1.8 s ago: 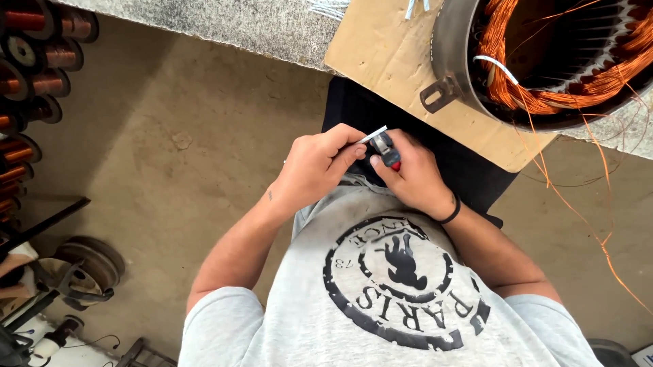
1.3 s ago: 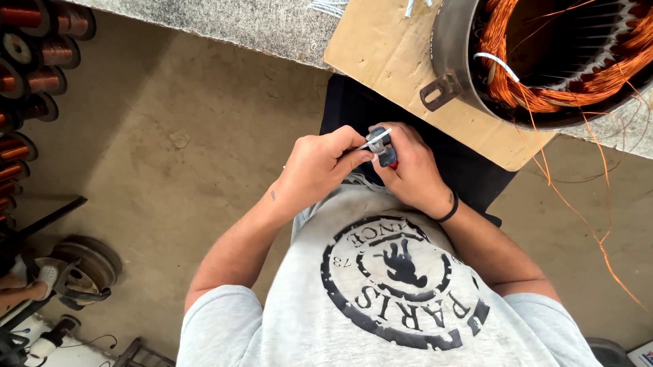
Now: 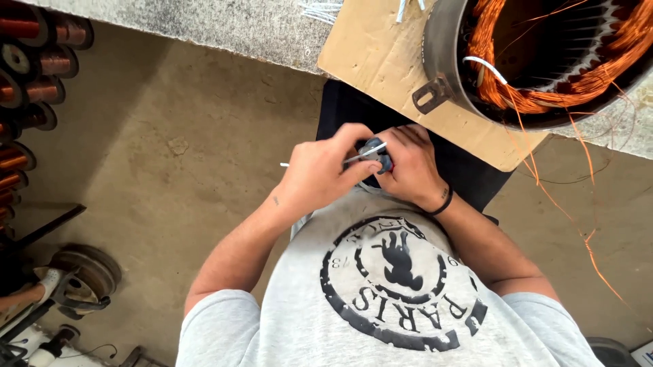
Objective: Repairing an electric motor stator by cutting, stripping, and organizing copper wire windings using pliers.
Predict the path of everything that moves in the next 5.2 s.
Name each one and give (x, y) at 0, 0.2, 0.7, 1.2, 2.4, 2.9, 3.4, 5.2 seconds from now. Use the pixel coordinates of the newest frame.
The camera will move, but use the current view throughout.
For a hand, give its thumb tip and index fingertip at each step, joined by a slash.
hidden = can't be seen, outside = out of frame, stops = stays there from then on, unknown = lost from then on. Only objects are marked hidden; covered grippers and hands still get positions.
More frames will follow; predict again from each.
red and blue cutting pliers: (377, 157) (383, 159) (385, 163) (381, 161) (377, 148) (381, 145) (383, 141) outside
long white insulation sleeve: (335, 160) (339, 161) (343, 163) (307, 48) outside stops
short white sleeve piece: (401, 10) (401, 10) (401, 10) (401, 10) (398, 20) (386, 6) (386, 6) hidden
short white sleeve piece: (421, 4) (421, 4) (421, 4) (421, 4) hidden outside outside hidden
left hand: (375, 164)/(369, 139) (381, 154)/(375, 153) (380, 154)/(372, 159) (374, 81)/(367, 76) (398, 2)/(391, 2) outside outside outside
right hand: (370, 158)/(374, 145) (374, 157)/(371, 148) (372, 154)/(389, 161) (368, 163)/(377, 157) (362, 158)/(373, 151) (367, 156)/(366, 141) (366, 153)/(366, 141) outside/(647, 103)

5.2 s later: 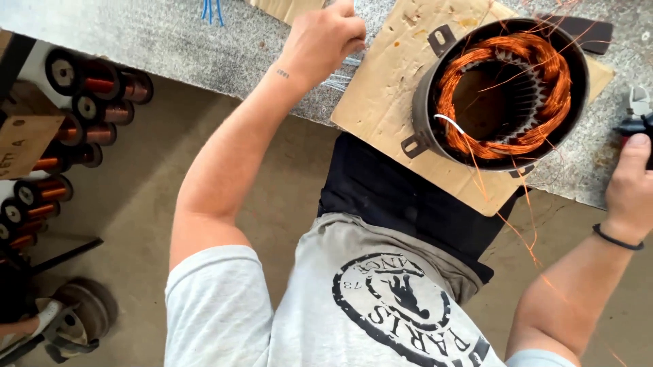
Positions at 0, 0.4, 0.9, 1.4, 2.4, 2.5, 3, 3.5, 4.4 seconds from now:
red and blue cutting pliers: (639, 124) (642, 126) (644, 124) (644, 123) (648, 126) (649, 125) (652, 125) outside outside
thin white sleeve piece: hidden hidden hidden hidden (342, 67) (342, 73) (357, 60) (340, 120) (398, 179)
left hand: (365, 43)/(352, 44) (353, 44)/(355, 47) (356, 40)/(363, 34) (357, 54)/(359, 59) (337, 68)/(339, 65) (337, 74)/(338, 73) (342, 60)/(331, 66) (321, 120)/(321, 116) (403, 192)/(408, 199)
right hand: (639, 136)/(622, 172) (642, 140)/(626, 181) (647, 136)/(629, 166) (646, 135)/outside (651, 137)/(645, 150) outside/(634, 177) (652, 136)/outside outside (513, 208)/(530, 185)

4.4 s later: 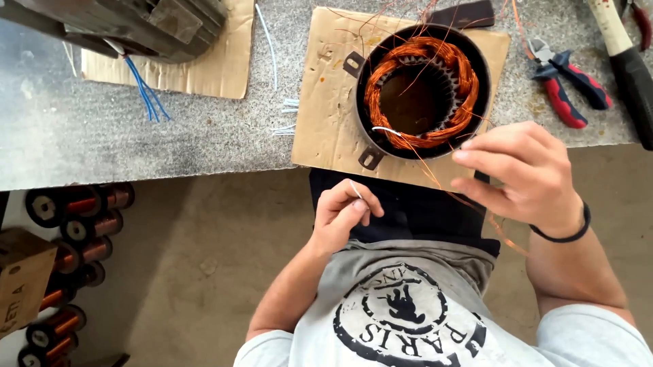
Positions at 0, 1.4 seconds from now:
thin white sleeve piece: (356, 192) (365, 178)
left hand: (364, 202)/(372, 205) (373, 182)/(375, 175)
right hand: (454, 181)/(458, 157) (439, 125)/(448, 118)

